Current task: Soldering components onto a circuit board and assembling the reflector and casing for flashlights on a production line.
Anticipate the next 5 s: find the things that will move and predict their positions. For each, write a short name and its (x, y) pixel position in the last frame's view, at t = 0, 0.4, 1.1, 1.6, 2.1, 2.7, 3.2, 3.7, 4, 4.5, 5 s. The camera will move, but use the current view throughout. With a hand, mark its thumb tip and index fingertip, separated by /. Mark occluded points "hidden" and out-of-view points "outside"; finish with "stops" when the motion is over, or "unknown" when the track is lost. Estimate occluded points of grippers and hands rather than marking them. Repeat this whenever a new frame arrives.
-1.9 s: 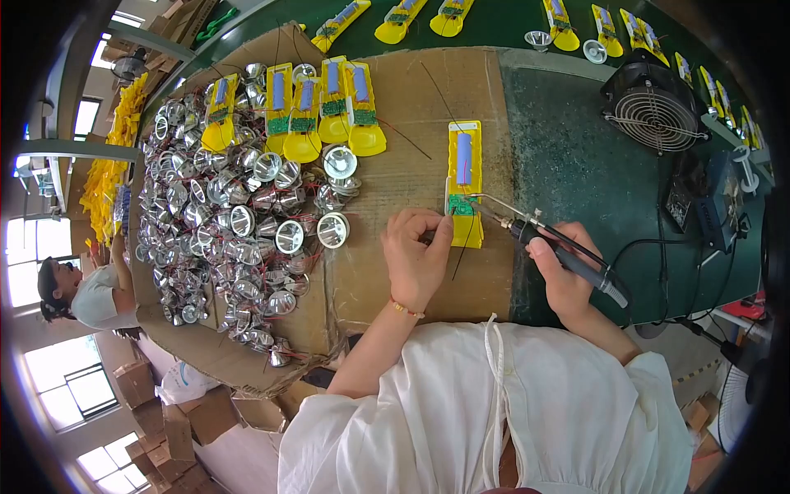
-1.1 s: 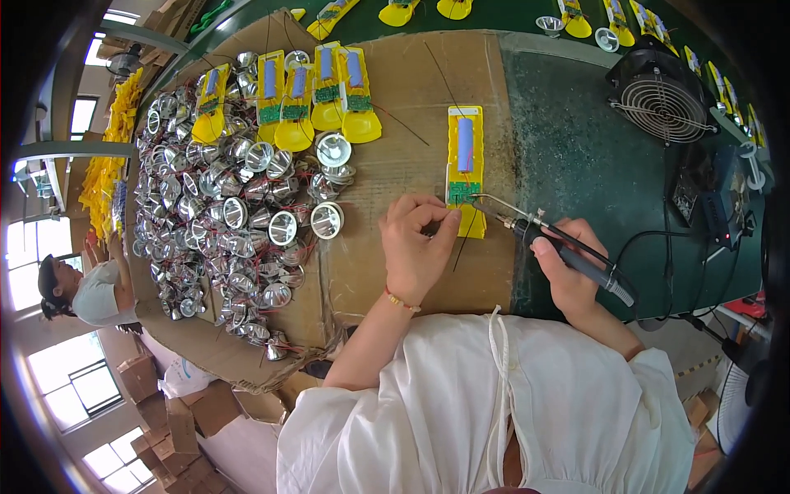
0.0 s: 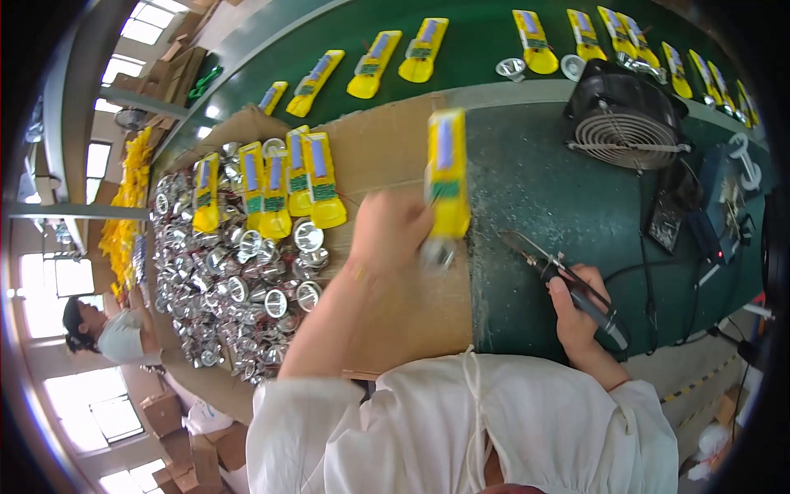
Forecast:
soldering iron with solder feeder: (575, 290) (564, 282) (574, 279) (569, 295) (557, 305) (515, 314) (514, 317) (521, 316) (518, 310) (513, 302) (524, 305)
yellow flashlight casing with circuit board: (447, 173) (487, 52) stops
yellow flashlight casing with circuit board: (423, 49) (416, 49) (427, 240) stops
silver reflector with wires: (437, 253) (470, 83) stops
silver reflector with wires: (309, 236) (309, 236) (309, 236) (348, 271) (365, 285) (384, 301) (388, 303) (390, 302) (389, 302) hidden hidden
left hand: (429, 207)/(424, 214) (430, 69)/(399, 56) (339, 255)/(312, 252) (349, 280)/(348, 274) (398, 289)/(388, 270) (408, 284)/(404, 284) (409, 287)/(406, 286) (409, 286)/(406, 287) (408, 284)/(406, 287) (410, 275)/(407, 282) (406, 273)/(403, 281)
right hand: (552, 277)/(562, 275) (542, 276)/(556, 272) (557, 271)/(565, 266) (549, 287)/(558, 280) (537, 294)/(546, 288) (488, 307)/(499, 298) (485, 306)/(498, 302) (496, 306)/(505, 297) unknown

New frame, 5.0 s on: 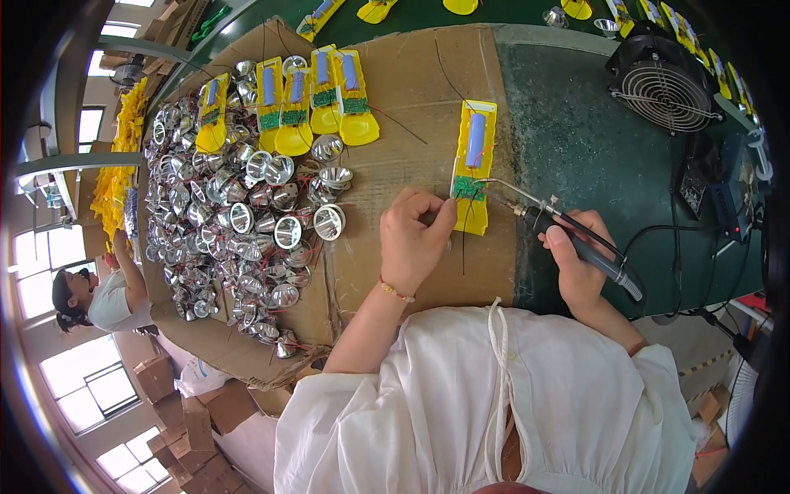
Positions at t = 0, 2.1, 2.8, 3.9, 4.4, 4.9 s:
soldering iron with solder feeder: (576, 243) (627, 208) (623, 214) (613, 220) (616, 225) (608, 246)
silver reflector with wires: hidden hidden hidden (336, 216) (378, 227) (423, 239)
left hand: (449, 201)/(443, 211) (383, 214)/(352, 180) (383, 215)/(357, 179) (358, 208)/(317, 197) (421, 234)/(424, 226) (433, 211)/(428, 207)
right hand: (553, 230)/(559, 223) (618, 200)/(615, 197) (617, 213)/(616, 204) (604, 210)/(602, 201) (603, 209)/(600, 202) (586, 234)/(594, 224)

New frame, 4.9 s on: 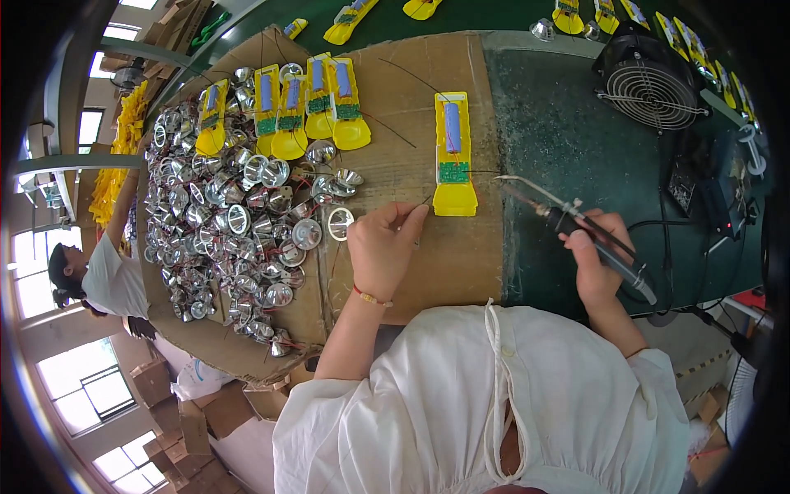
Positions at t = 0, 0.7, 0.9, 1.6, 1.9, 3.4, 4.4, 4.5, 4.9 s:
soldering iron with solder feeder: (592, 242) (555, 222) (567, 223) (550, 222) (556, 221) (568, 231) (597, 238) (597, 236) (604, 225)
yellow flashlight casing with circuit board: (422, 7) (422, 7) (422, 7) (422, 7) (422, 7) (422, 7) outside outside (464, 135)
silver reflector with wires: (412, 240) (425, 210) (433, 222) (435, 224) (436, 223) hidden (528, 16) stops
left hand: (421, 212)/(416, 209) (444, 187)/(437, 194) (443, 187)/(435, 194) (443, 186)/(436, 193) (442, 185)/(434, 193) (446, 187)/(439, 190) outside (481, 5)/outside (480, 178)/(456, 141)
right hand: (570, 231)/(578, 221) (521, 209)/(534, 206) (535, 208)/(546, 202) (519, 206)/(528, 204) (527, 208)/(534, 202) (543, 213)/(552, 210) (575, 222)/(586, 217) (572, 223)/(584, 218) (587, 214)/(594, 211)

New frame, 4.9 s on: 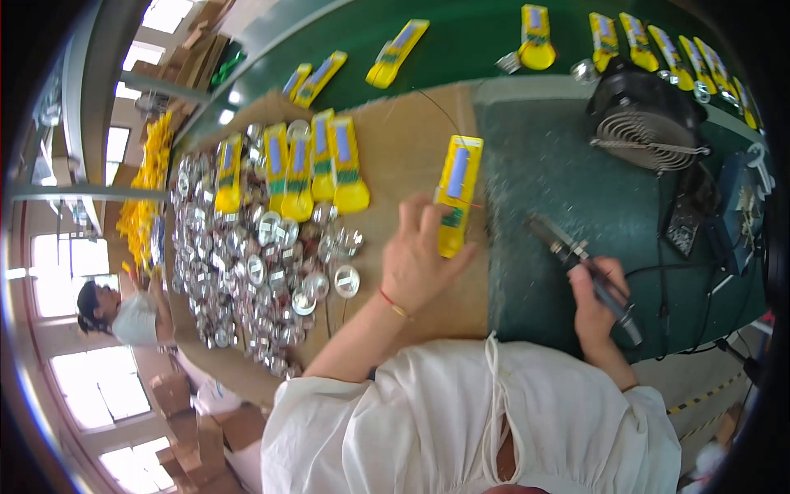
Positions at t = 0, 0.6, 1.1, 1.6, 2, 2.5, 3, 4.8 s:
soldering iron with solder feeder: (592, 279) (590, 306) (547, 328) (539, 317) (535, 315) (544, 318) (541, 320) (580, 289)
yellow flashlight casing with circuit board: (456, 195) (514, 48) stops
yellow flashlight casing with circuit board: (396, 53) (396, 53) (396, 53) (396, 53) (396, 53) (396, 53) (396, 53) (458, 155)
silver reflector with wires: hidden (339, 296) (418, 309) hidden hidden hidden hidden (499, 86)
purple cylindrical battery: (405, 36) hidden hidden hidden hidden hidden hidden (462, 134)
left hand: (467, 241)/(444, 206) (339, 251)/(331, 240) (435, 268)/(433, 263) (444, 267)/(438, 269) (444, 264)/(438, 268) (442, 265)/(437, 268) (451, 268)/(444, 267) (467, 197)/(443, 163)
right hand: (576, 269)/(584, 265) (575, 288)/(582, 283) (520, 317)/(534, 308) (511, 304)/(524, 297) (509, 300)/(521, 296) (516, 305)/(529, 300) (513, 307)/(525, 302) (560, 277)/(568, 274)

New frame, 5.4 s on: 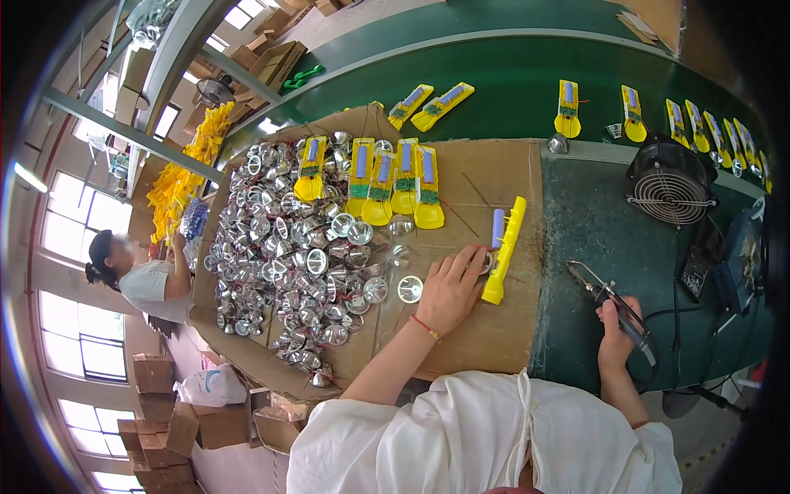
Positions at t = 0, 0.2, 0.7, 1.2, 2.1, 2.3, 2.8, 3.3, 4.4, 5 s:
silver reflector with wires: (485, 262) (486, 263) (462, 307) stops
purple cylindrical battery: (497, 227) (497, 227) (497, 227) (497, 227) (497, 227) (497, 227) (497, 227) (473, 233) (510, 250) (510, 250)
left hand: (479, 284)/(486, 248) (486, 282)/(490, 254) (468, 272)/(465, 252) (519, 224)/(506, 200) (522, 194)/(512, 166) (498, 157)/(482, 128) (458, 301)/(456, 290) (469, 244)/(456, 229) (501, 212)/(491, 209) (481, 196)/(482, 192)

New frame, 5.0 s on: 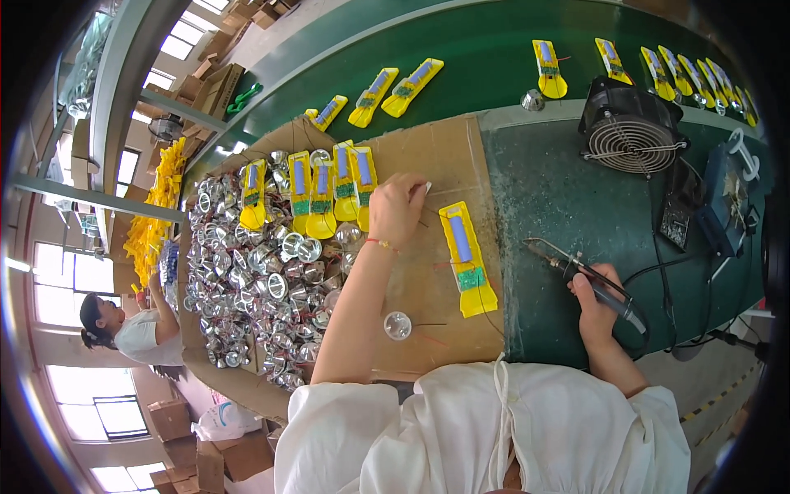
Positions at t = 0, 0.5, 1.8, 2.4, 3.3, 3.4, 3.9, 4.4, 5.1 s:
soldering iron with solder feeder: (596, 288) (597, 288) (596, 286) (582, 295) (557, 310) (552, 314) (541, 298) (566, 303) (545, 305)
yellow flashlight casing with circuit board: (467, 259) (467, 259) (467, 259) (452, 247) (458, 244) stops
silver reflector with wires: (396, 325) (396, 325) (396, 325) (396, 325) (413, 310) (414, 309) (423, 301) (428, 304) hidden
purple cylindrical battery: (460, 238) (460, 238) (460, 238) (450, 226) (456, 221) stops
small white plastic piece with wire: (426, 188) (451, 206) (448, 209) (447, 196) (454, 192) stops
left hand: (423, 186)/(423, 183) (449, 203)/(452, 197) (440, 199)/(431, 192) (440, 194)/(440, 187) (441, 281)/(438, 284) (442, 278)/(439, 283) (450, 274)/(444, 279) (450, 276)/(443, 281) (458, 282)/(453, 283)

